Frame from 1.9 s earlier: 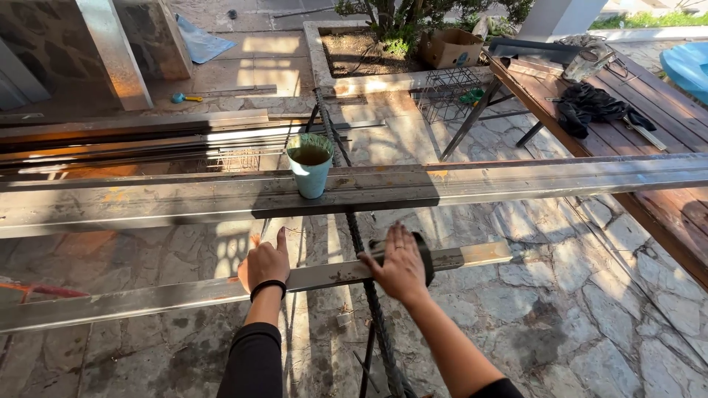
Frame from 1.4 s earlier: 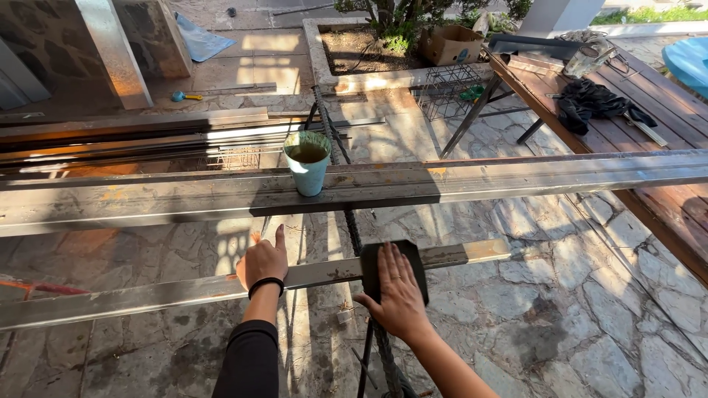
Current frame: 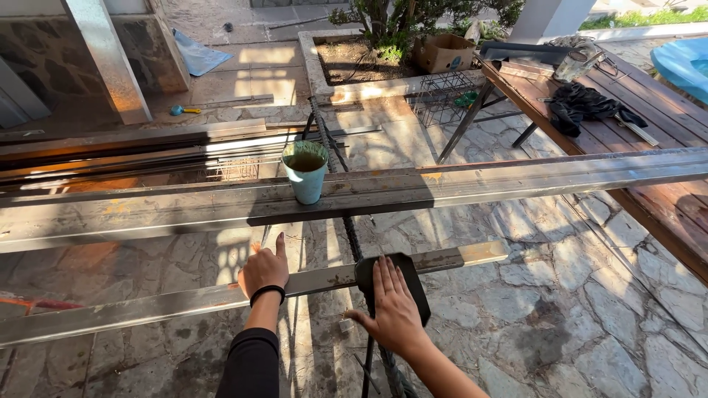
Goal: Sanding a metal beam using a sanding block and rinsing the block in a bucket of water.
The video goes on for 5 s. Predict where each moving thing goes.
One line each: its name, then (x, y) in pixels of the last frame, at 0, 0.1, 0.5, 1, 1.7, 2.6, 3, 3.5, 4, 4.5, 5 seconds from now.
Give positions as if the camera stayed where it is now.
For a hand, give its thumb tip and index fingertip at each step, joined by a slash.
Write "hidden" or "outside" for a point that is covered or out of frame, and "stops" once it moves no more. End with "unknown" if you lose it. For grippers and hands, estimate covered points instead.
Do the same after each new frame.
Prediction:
dark sanding pad: (392, 286) (405, 287) (413, 279) (400, 270) (419, 262) (409, 275) (413, 276) (434, 269) (469, 261) (475, 259) (443, 266)
right hand: (346, 314)/(378, 262) (368, 310)/(397, 266) (375, 301)/(407, 259) (358, 287)/(390, 248) (374, 286)/(409, 248) (363, 294)/(396, 253) (367, 302)/(401, 257) (392, 295)/(427, 255) (423, 276)/(460, 247) (420, 268)/(466, 246) (396, 281)/(433, 245)

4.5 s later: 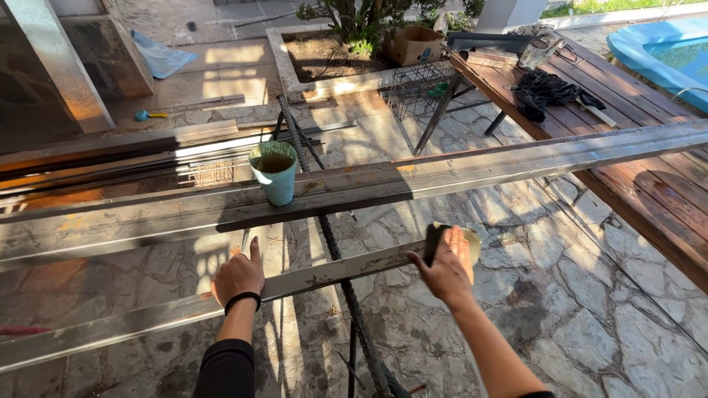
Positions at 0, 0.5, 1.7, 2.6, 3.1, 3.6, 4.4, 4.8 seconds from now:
dark sanding pad: (450, 245) (420, 255) (400, 261) (377, 276) (397, 270) (387, 250) (371, 259) (374, 265)
right hand: (397, 260)/(441, 233) (375, 274)/(408, 235) (356, 288)/(388, 247) (338, 313)/(366, 261) (356, 300)/(389, 256) (339, 274)/(373, 233) (326, 277)/(357, 236) (327, 291)/(358, 244)

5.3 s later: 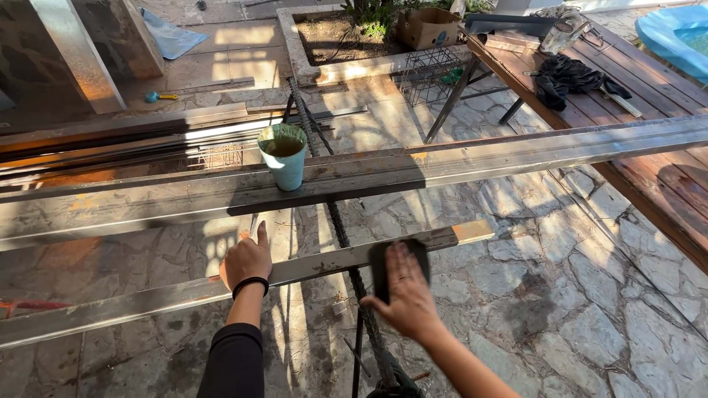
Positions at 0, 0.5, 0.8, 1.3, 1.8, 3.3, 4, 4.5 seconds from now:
dark sanding pad: (399, 269) (429, 239) (417, 258) (396, 246) (375, 257) (432, 249) (464, 234) (413, 253)
right hand: (361, 298)/(392, 249) (387, 264)/(421, 227) (381, 287)/(408, 244) (356, 277)/(382, 230) (334, 292)/(358, 240) (387, 261)/(423, 226) (410, 239)/(449, 220) (363, 264)/(403, 229)

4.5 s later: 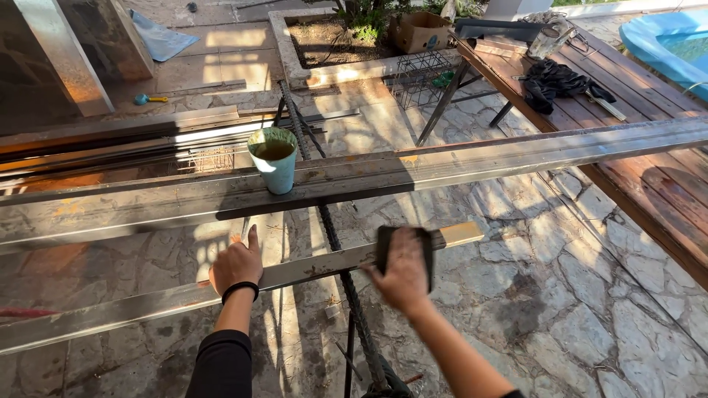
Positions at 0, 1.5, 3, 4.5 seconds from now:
dark sanding pad: (405, 255) (392, 268) (434, 251) (356, 273)
right hand: (356, 267)/(395, 231) (362, 301)/(382, 250) (393, 272)/(429, 236) (309, 314)/(342, 253)

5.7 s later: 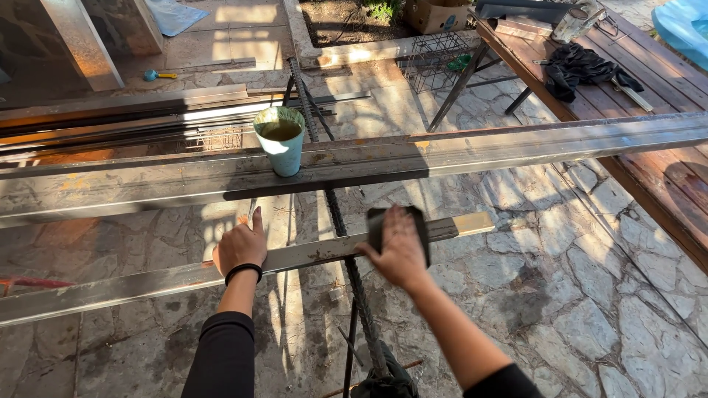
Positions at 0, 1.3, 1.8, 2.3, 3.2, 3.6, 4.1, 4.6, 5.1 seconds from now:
dark sanding pad: (398, 234) (441, 232) (420, 247) (427, 245) (436, 237) (389, 245) (378, 247) (361, 251) (382, 254)
right hand: (354, 250)/(388, 212) (395, 237)/(433, 208) (372, 273)/(411, 230) (385, 269)/(421, 229) (396, 260)/(431, 223) (344, 273)/(378, 225) (333, 277)/(367, 227) (315, 280)/(349, 231) (341, 278)/(376, 231)

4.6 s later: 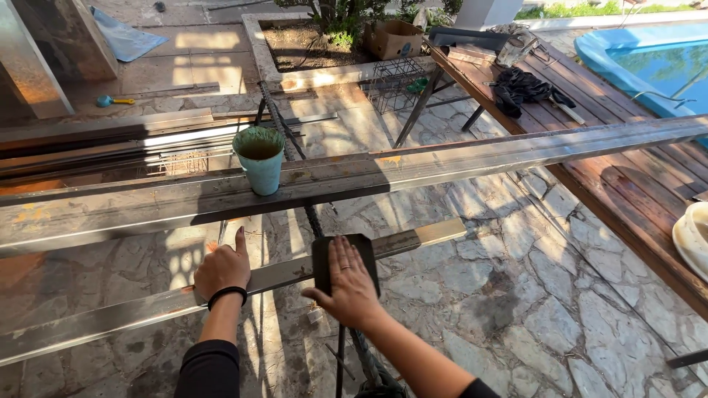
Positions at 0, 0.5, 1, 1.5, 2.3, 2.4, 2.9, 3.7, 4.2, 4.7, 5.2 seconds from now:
dark sanding pad: (344, 265) (364, 266) (398, 259) (432, 240) (361, 276) (408, 253) (418, 250) (376, 267) (376, 250) (374, 242) (403, 249)
left hand: (242, 232)/(234, 261) (243, 232)/(235, 271) (241, 231)/(235, 270) (242, 232)/(233, 264) (240, 237)/(235, 275) (241, 235)/(232, 266) (240, 234)/(233, 265) (242, 235)/(233, 267) (240, 233)/(231, 265) (241, 233)/(232, 263) (239, 233)/(233, 272)
right hand: (300, 298)/(330, 246) (326, 293)/(356, 244) (363, 284)/(391, 241) (395, 255)/(424, 231) (323, 308)/(352, 255) (367, 282)/(397, 238) (381, 275)/(410, 236) (334, 302)/(364, 250) (334, 277)/(363, 234) (328, 259)/(362, 227) (363, 268)/(391, 231)

